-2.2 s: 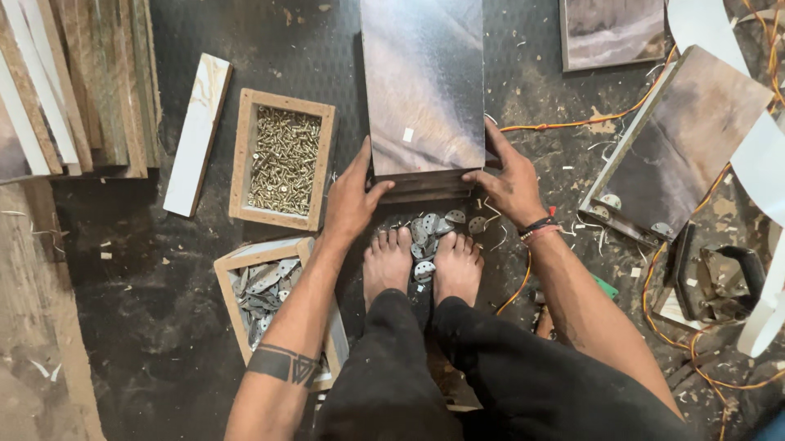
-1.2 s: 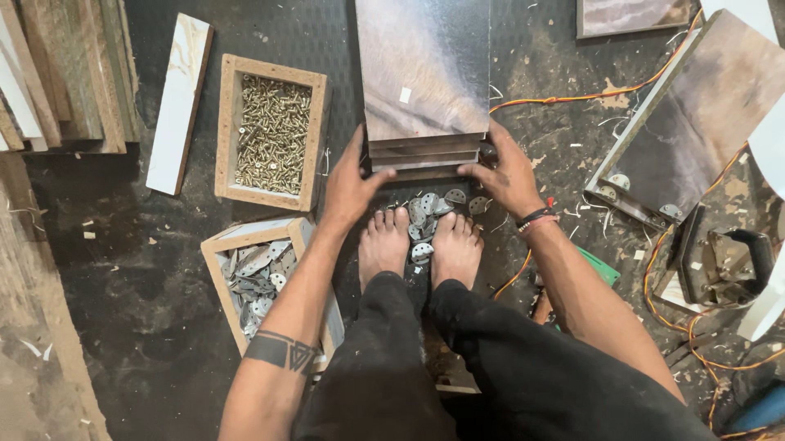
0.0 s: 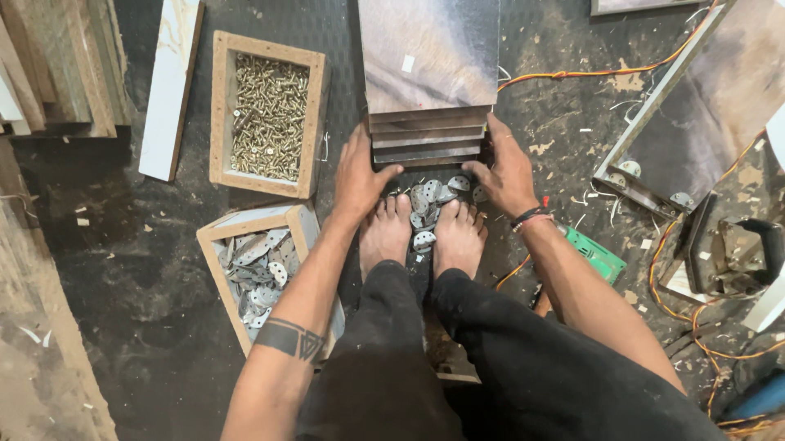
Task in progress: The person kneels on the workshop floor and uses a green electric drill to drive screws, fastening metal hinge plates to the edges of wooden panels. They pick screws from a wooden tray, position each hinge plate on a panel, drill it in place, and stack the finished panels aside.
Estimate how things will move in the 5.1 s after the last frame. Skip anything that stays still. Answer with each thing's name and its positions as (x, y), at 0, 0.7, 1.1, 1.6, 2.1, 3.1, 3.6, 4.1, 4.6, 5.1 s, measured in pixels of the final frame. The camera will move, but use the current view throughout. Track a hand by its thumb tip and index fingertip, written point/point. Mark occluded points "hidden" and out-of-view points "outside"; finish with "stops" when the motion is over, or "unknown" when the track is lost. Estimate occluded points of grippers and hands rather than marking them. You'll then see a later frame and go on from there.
green electric drill: (592, 256) (592, 256) (592, 256) (592, 256) (592, 263) (501, 237) (516, 238) (594, 253) (496, 252) (492, 252)
handful of brass screws: hidden hidden hidden (285, 157) (258, 139) (283, 140) (323, 156) (390, 203) (393, 218) (385, 196)
left hand: (399, 163)/(363, 120) (382, 144)/(363, 117) (290, 148)/(289, 108) (293, 168)/(295, 141) (276, 147)/(279, 138) (269, 119)/(279, 109) (349, 146)/(347, 150) (397, 174)/(407, 175) (398, 183)/(406, 201) (406, 182)/(403, 199)
right hand: (467, 160)/(490, 113) (473, 156)/(493, 111) (523, 203)/(533, 183) (543, 279)/(563, 265) (570, 288)/(602, 290) (522, 262)/(548, 208) (530, 268)/(547, 232) (573, 286)/(622, 243) (518, 292)/(530, 242) (517, 290)/(534, 239)

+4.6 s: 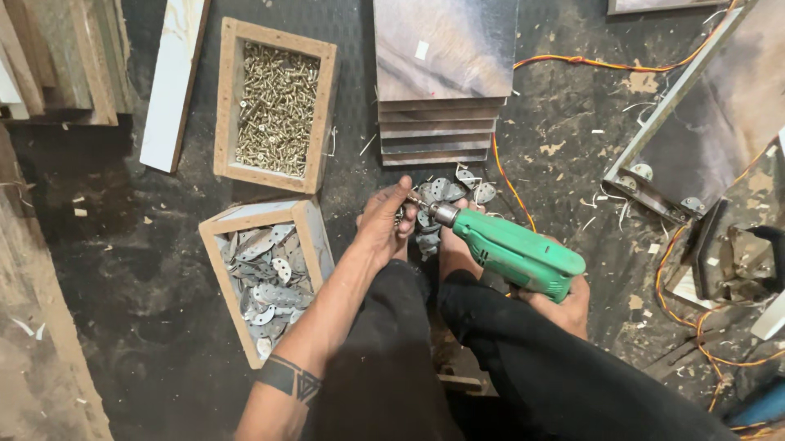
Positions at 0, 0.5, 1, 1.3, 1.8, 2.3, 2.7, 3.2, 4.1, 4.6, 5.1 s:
green electric drill: (515, 254) (514, 254) (552, 241) (559, 244) (560, 244) (545, 238) (520, 225) (480, 203) (403, 175) (420, 177) (421, 170)
handful of brass screws: (400, 216) (392, 193) hidden hidden hidden hidden hidden hidden hidden hidden hidden
half-round metal hinge plate: hidden hidden hidden hidden (417, 216) (400, 161) (404, 160) (410, 158) stops
left hand: (405, 181)/(413, 199) (415, 179)/(411, 197) (412, 191)/(414, 205) (408, 202)/(408, 195) (416, 220)/(410, 213) (391, 171)/(387, 161) (397, 170)/(395, 161) (401, 169)/(397, 158) (395, 165)/(398, 156) stops
right hand: (525, 294)/(539, 243) (525, 292)/(543, 241) (549, 284)/(561, 250) (552, 286)/(564, 251) (551, 285)/(564, 250) (547, 278)/(565, 244) (536, 263)/(560, 222) (517, 237)/(531, 185) (476, 188)/(448, 118) (480, 199)/(462, 120) (480, 192)/(476, 137)

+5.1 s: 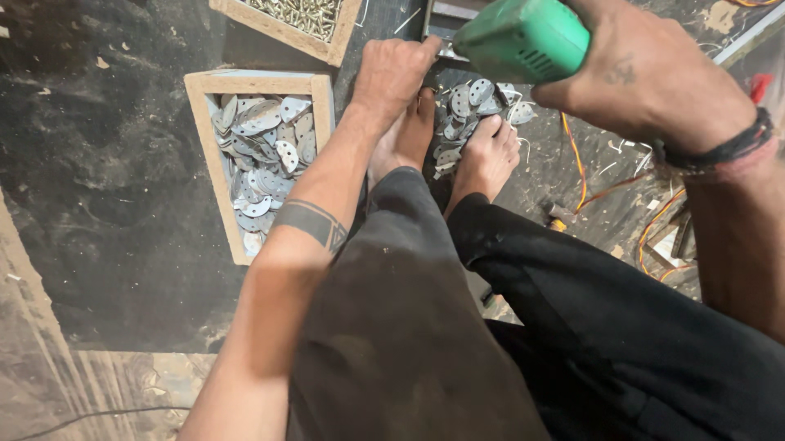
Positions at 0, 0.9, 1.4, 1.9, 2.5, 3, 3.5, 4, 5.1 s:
green electric drill: (518, 39) (515, 43) (509, 46) (510, 47) (510, 50) (509, 52) (510, 53) (510, 56) (554, 158)
left hand: (421, 58)/(429, 46) (429, 55)/(428, 46) (433, 54)/(429, 42) (436, 54)/(430, 43) (435, 54)/(430, 43) (435, 53)/(433, 41) (435, 53)/(433, 41) (441, 52)/(439, 36) (425, 80)/(433, 76)
right hand: (543, 99)/(553, 29) (543, 93)/(556, 48) (538, 87)/(554, 49) (538, 92)/(563, 63) (532, 91)/(564, 68) (534, 95)/(558, 67) (535, 94)/(559, 69) (541, 91)/(556, 66) (544, 211)/(544, 167)

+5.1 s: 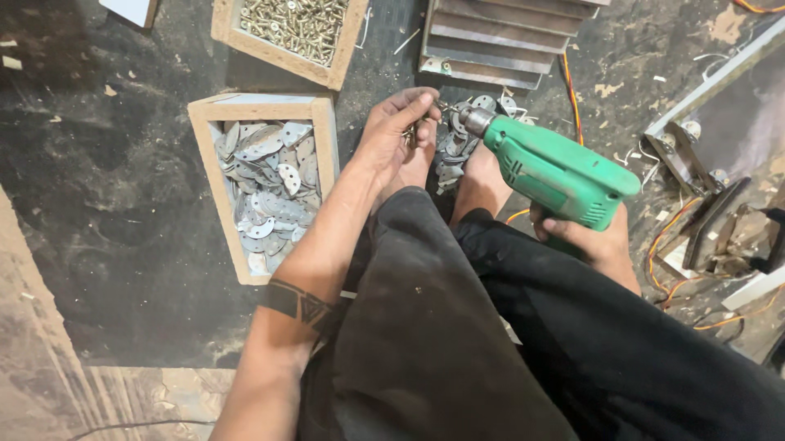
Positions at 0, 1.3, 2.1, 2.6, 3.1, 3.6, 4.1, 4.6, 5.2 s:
green electric drill: (557, 174) (554, 178) (539, 122) (528, 100) (493, 54) (489, 58) (483, 56) (495, 66) (542, 157)
handful of brass screws: (413, 132) (410, 134) (432, 125) (435, 136) (448, 152) (445, 155) (431, 150) (417, 145) (406, 123)
left hand: (426, 97)/(435, 93) (429, 100)/(431, 111) (442, 96)/(459, 83) (454, 104)/(468, 97) (461, 136)/(483, 129) (459, 126)/(471, 125) (467, 140)/(478, 132) (434, 110)/(442, 115) (407, 80)/(417, 96)
right hand: (549, 227)/(547, 183) (548, 229)/(546, 190) (541, 175)/(558, 122) (545, 158)/(551, 69) (522, 101)/(530, 71) (524, 92)/(529, 54) (530, 89)/(522, 56) (540, 94)/(504, 16) (547, 211)/(543, 174)

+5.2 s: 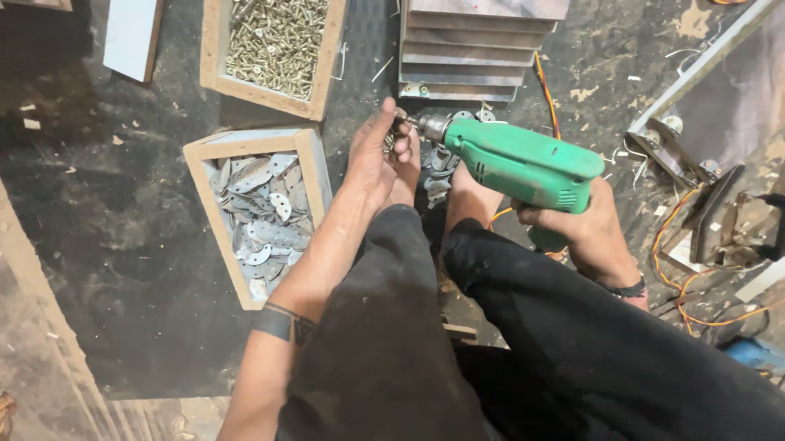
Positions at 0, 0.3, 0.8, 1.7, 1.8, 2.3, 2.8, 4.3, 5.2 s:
green electric drill: (521, 165) (522, 170) (564, 159) (580, 151) (575, 147) (541, 128) (529, 104) (480, 70) (541, 174)
half-round metal hinge plate: hidden hidden (432, 174) (422, 75) (423, 76) (428, 77) (429, 78) (424, 71) (419, 74)
left hand: (388, 104)/(400, 117) (395, 107)/(397, 122) (421, 183)/(409, 153) (410, 95)/(406, 82) (403, 94)/(408, 77) (401, 90)/(415, 74) (402, 88)/(414, 76) (412, 78)/(406, 63) (408, 120)/(422, 106)
right hand: (531, 217)/(525, 182) (529, 219)/(526, 185) (553, 212)/(557, 180) (565, 206)/(572, 172) (560, 203)/(564, 178) (551, 184)/(566, 114) (553, 160)/(556, 77) (536, 99)/(508, 37) (542, 221)/(542, 189)

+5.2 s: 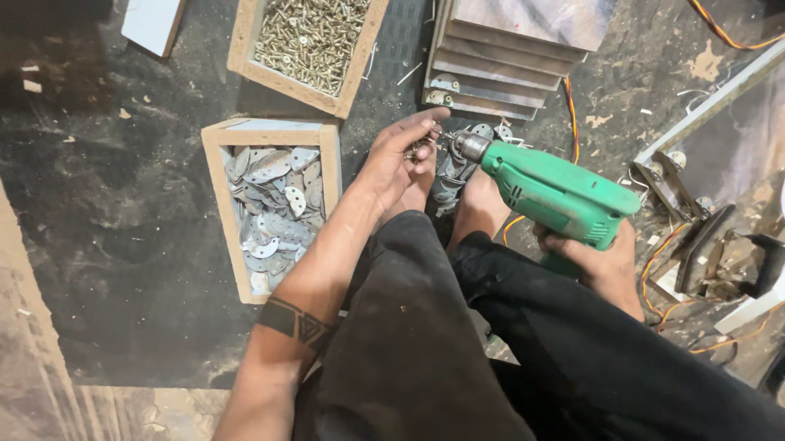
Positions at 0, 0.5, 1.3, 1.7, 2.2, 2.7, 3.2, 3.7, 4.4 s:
green electric drill: (556, 195) (563, 193) (558, 192) (558, 183) (552, 133) (548, 124) (501, 71) (501, 90) (539, 208)
handful of brass screws: (413, 152) (413, 151) (430, 150) (425, 147) (438, 155) (452, 164) (465, 174) (443, 167) (414, 158)
left hand: (428, 126)/(442, 114) (427, 124)/(442, 115) (434, 114)/(450, 113) (434, 111)/(453, 109) (464, 121)/(466, 123) (465, 116)/(475, 118) (479, 151)/(495, 153) (468, 152)/(483, 146) (427, 121)/(430, 136)
right hand: (553, 241)/(554, 209) (556, 240)/(555, 205) (552, 239)/(555, 208) (557, 229)/(559, 199) (561, 183)/(574, 125) (562, 173)/(574, 104) (535, 115)/(523, 53) (544, 133)/(535, 65) (534, 253)/(532, 228)

